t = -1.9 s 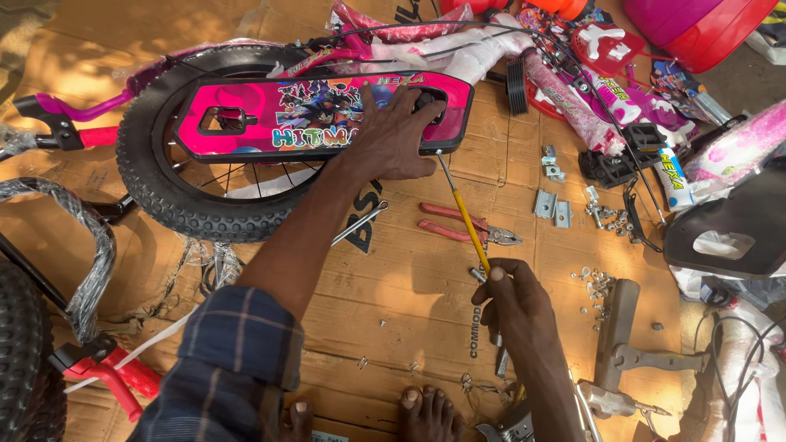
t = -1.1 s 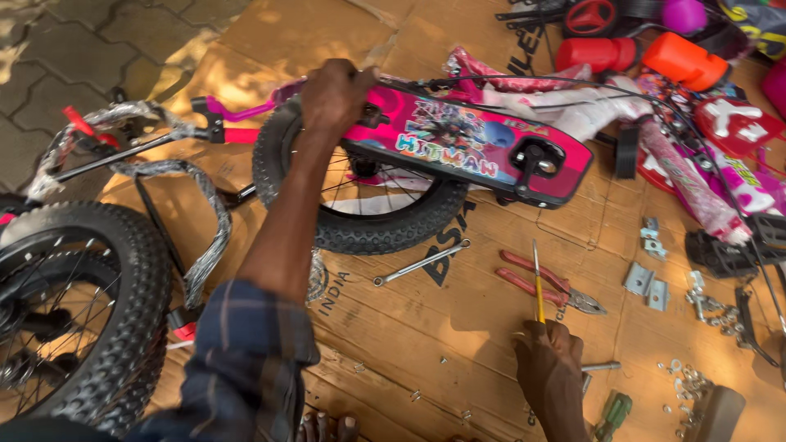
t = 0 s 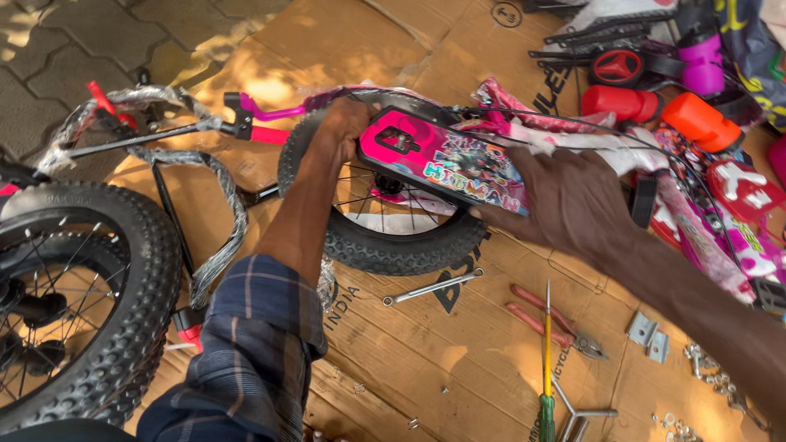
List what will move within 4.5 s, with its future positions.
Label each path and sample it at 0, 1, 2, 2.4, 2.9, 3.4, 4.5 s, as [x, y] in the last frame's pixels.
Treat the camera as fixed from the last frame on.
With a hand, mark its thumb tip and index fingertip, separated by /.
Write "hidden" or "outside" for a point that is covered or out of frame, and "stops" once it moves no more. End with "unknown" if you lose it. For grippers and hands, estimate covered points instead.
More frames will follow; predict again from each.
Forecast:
pink children's bicycle frame with rear wheel and chain guard: [479, 145] [485, 142] [479, 141] [473, 147] [471, 148] [462, 164] [488, 130]
left hand: [389, 97]/[393, 105] [380, 82]/[391, 86] [383, 101]/[368, 67] [435, 120]/[407, 120] [469, 129]/[422, 106] [462, 136]/[431, 100] [492, 134]/[428, 96]
right hand: [493, 218]/[521, 155] [424, 203]/[439, 116] [503, 129]/[519, 104] [557, 174]/[575, 157] [575, 170]/[559, 180] [575, 201]/[568, 186] [693, 165]/[651, 146]

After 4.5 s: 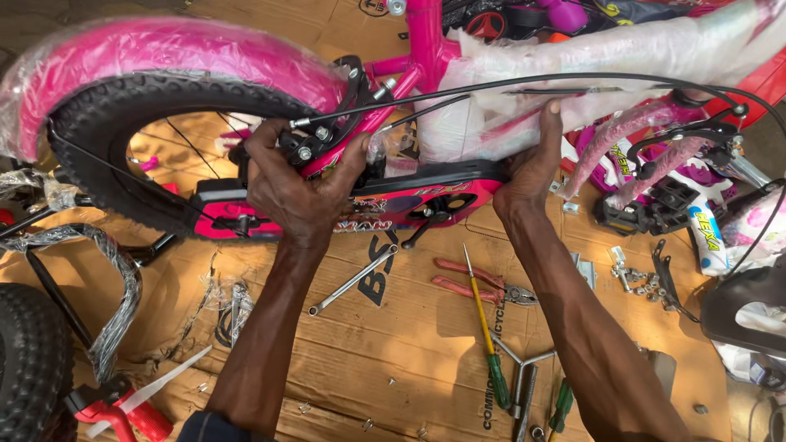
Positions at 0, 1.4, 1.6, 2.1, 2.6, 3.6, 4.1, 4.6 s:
pink children's bicycle frame with rear wheel and chain guard: [362, 129] [371, 146] [367, 145] [372, 126] [371, 139] [362, 132] [367, 137] [396, 146]
left hand: [358, 132]/[281, 114] [428, 206]/[410, 189] [431, 203]/[418, 187] [433, 192]/[421, 176] [423, 197]/[425, 186] [426, 190]/[423, 178] [428, 193]/[425, 183] [440, 202]/[441, 191]
right hand: [556, 107]/[528, 99] [484, 176]/[475, 177] [510, 175]/[499, 167] [505, 155]/[481, 157] [489, 158]/[467, 159] [453, 307]/[448, 300] [410, 360]/[395, 354] [473, 195]/[472, 184]

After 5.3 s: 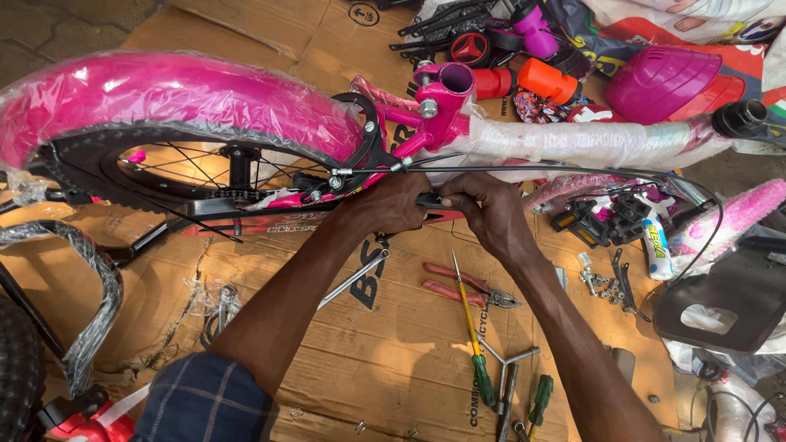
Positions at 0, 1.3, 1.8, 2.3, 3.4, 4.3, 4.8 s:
left hand: [414, 217]/[423, 207] [431, 216]/[428, 199] [431, 215]/[429, 196] [433, 217]/[434, 201] [427, 218]/[417, 212] [419, 208]/[410, 211] [420, 210]/[414, 207]

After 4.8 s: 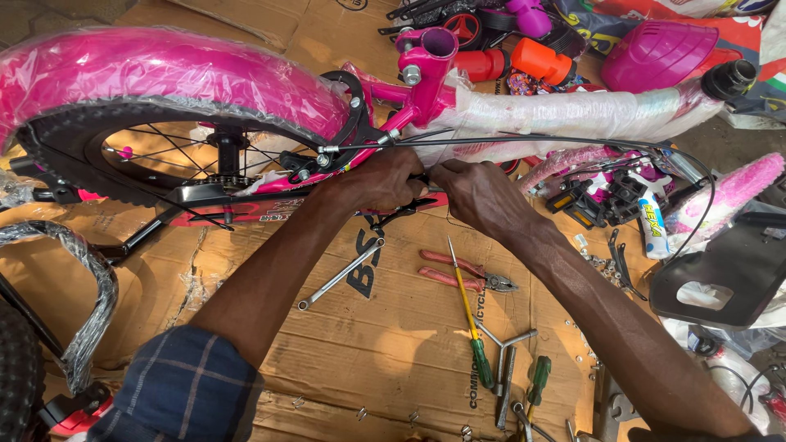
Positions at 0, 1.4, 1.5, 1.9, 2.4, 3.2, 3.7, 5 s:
pink children's bicycle frame with rear wheel and chain guard: [371, 140] [372, 158] [371, 158] [370, 155] [349, 161] [354, 161] [359, 162] [363, 160]
left hand: [419, 192]/[413, 189] [418, 202]/[414, 199] [419, 201]/[410, 202] [419, 207]/[414, 191] [411, 211]/[415, 188] [407, 212]/[415, 180] [415, 208]/[422, 180] [415, 209]/[424, 184]
right hand: [457, 192]/[442, 177] [457, 197]/[433, 187] [446, 198]/[440, 185] [442, 197]/[438, 189] [429, 198]/[426, 189] [431, 184]/[431, 173] [435, 197]/[433, 187] [436, 192]/[432, 182]

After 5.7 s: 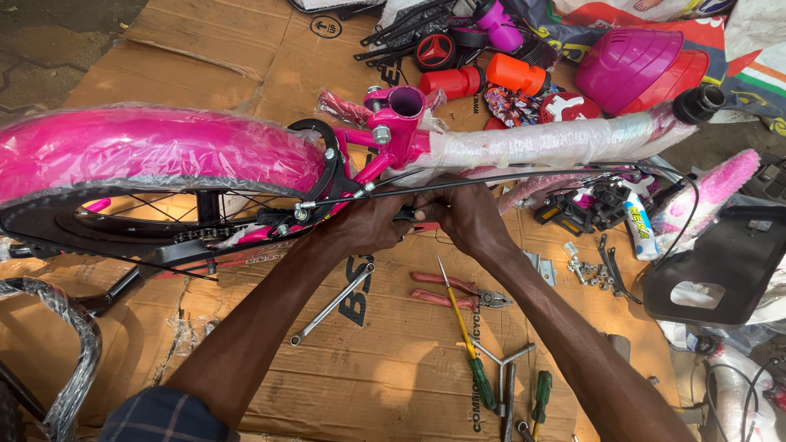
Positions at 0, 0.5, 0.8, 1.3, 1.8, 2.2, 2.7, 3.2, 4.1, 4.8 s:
pink children's bicycle frame with rear wheel and chain guard: [351, 187] [355, 186] [355, 187] [353, 186] [357, 181] [358, 187] [358, 186] [358, 185] [357, 169] [364, 175]
right hand: [421, 215]/[422, 205] [428, 213]/[425, 202] [433, 212]/[425, 201] [432, 220]/[418, 202] [432, 217]/[422, 201] [438, 219]/[420, 203] [436, 217]/[420, 204] stops

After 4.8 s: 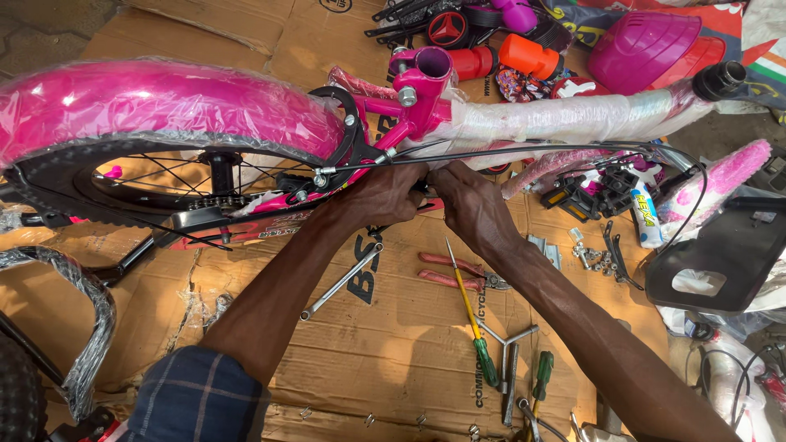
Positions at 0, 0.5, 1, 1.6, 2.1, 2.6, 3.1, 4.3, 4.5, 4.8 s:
pink children's bicycle frame with rear wheel and chain guard: [371, 153] [366, 157] [365, 151] [364, 151] [367, 157] [365, 146] [368, 147] [378, 133] stops
long yellow screwdriver with green handle: [472, 317] [472, 317] [472, 317] [472, 317] [472, 317] [468, 304] [508, 288] [522, 184] [520, 185] [516, 180]
left hand: [414, 201]/[422, 182] [412, 201]/[417, 181] [412, 201]/[417, 184] [412, 201]/[418, 182] [414, 200]/[420, 182] [416, 193]/[413, 184] [423, 197]/[420, 179] [429, 189]/[437, 177] stops
right hand: [444, 192]/[432, 182] [442, 201]/[429, 186] [443, 193]/[432, 183] [437, 191]/[433, 174] [445, 205]/[433, 189] [457, 309]/[466, 285] [544, 329]/[533, 295] [625, 229]/[558, 186] [621, 228]/[559, 187] [608, 205]/[554, 167]

